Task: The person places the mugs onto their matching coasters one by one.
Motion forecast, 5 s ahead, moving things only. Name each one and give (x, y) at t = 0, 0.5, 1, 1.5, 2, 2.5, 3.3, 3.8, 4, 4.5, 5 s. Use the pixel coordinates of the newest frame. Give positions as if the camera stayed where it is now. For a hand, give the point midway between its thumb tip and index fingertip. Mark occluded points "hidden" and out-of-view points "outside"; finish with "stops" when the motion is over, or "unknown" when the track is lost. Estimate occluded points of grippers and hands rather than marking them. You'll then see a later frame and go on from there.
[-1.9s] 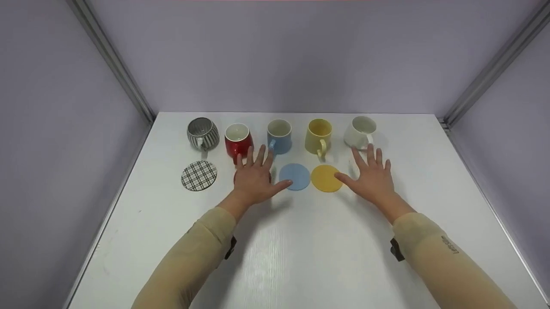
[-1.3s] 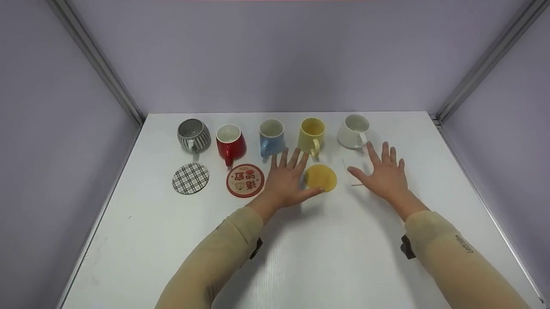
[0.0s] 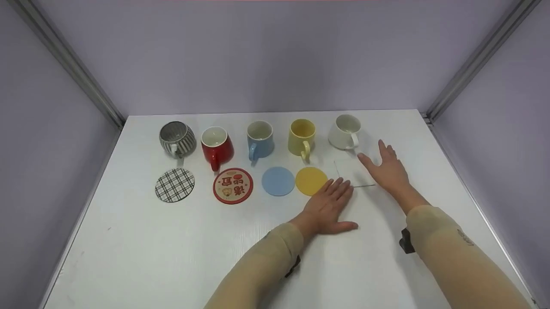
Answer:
right hand: (371, 148) (366, 146) (360, 143) (353, 142) (354, 142) (353, 142) (353, 141) (354, 140) (353, 139) (356, 140) (361, 143)

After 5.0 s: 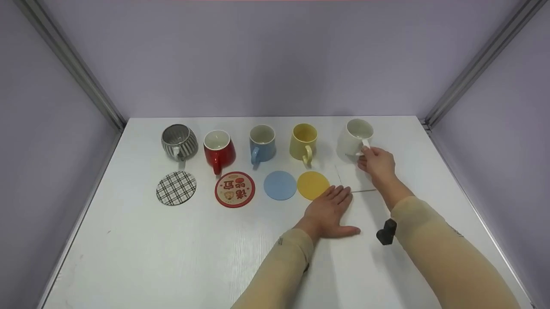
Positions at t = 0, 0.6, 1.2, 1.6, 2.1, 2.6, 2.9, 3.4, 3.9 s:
white mug: (355, 137) (355, 140) (359, 145) (361, 148) (365, 152) (368, 155) (367, 158) (366, 162) (365, 165)
right hand: (363, 148) (364, 152) (368, 157) (370, 161) (373, 166) (376, 170) (376, 173) (375, 177) (374, 179)

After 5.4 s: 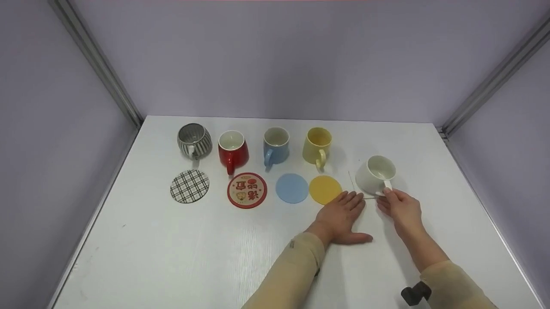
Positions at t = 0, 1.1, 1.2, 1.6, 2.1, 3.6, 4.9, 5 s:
left hand: (368, 219) (368, 219) (368, 219) (368, 219) (368, 219) (338, 224) (327, 223) (328, 222)
right hand: (384, 189) (382, 191) (382, 190) (381, 190) (382, 191) (387, 187) (355, 157) (349, 156)

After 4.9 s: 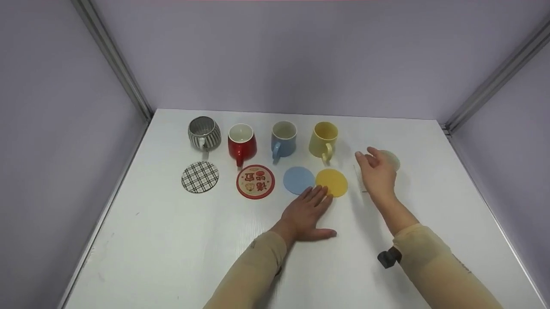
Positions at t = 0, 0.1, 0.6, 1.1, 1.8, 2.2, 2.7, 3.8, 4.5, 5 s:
right hand: (362, 150) (356, 149) (341, 148) (336, 149) (331, 148) (329, 148) (325, 150) stops

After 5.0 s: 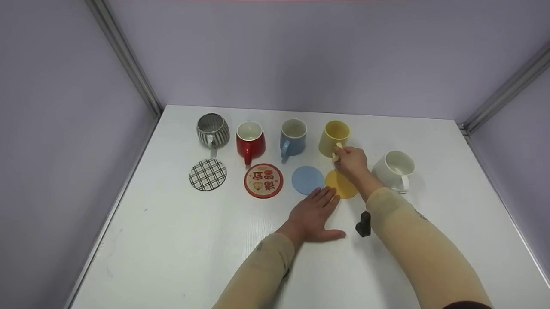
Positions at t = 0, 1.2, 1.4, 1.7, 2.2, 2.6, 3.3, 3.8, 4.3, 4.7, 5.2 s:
yellow mug: (334, 139) (336, 139) (336, 139) (336, 140) (337, 140) (338, 140) (341, 141) (342, 142) (343, 142) (344, 143) (348, 145)
right hand: (335, 153) (336, 152) (336, 151) (336, 153) (337, 152) (338, 153) (341, 154) (343, 153) (344, 153) (345, 155) (351, 159)

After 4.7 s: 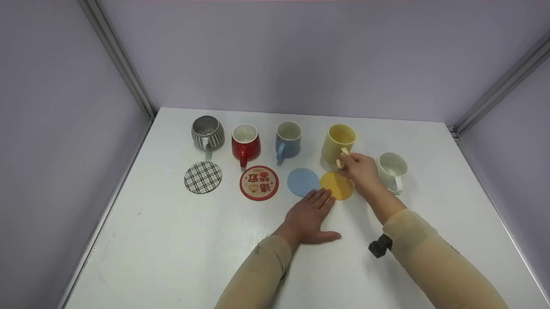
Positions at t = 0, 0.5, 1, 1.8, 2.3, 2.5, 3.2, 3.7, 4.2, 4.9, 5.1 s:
yellow mug: (339, 145) (343, 148) (346, 151) (350, 160) (350, 165) (349, 165) (348, 168) (347, 170) stops
right hand: (339, 157) (345, 161) (347, 165) (351, 174) (351, 179) (351, 179) (348, 182) (348, 183) stops

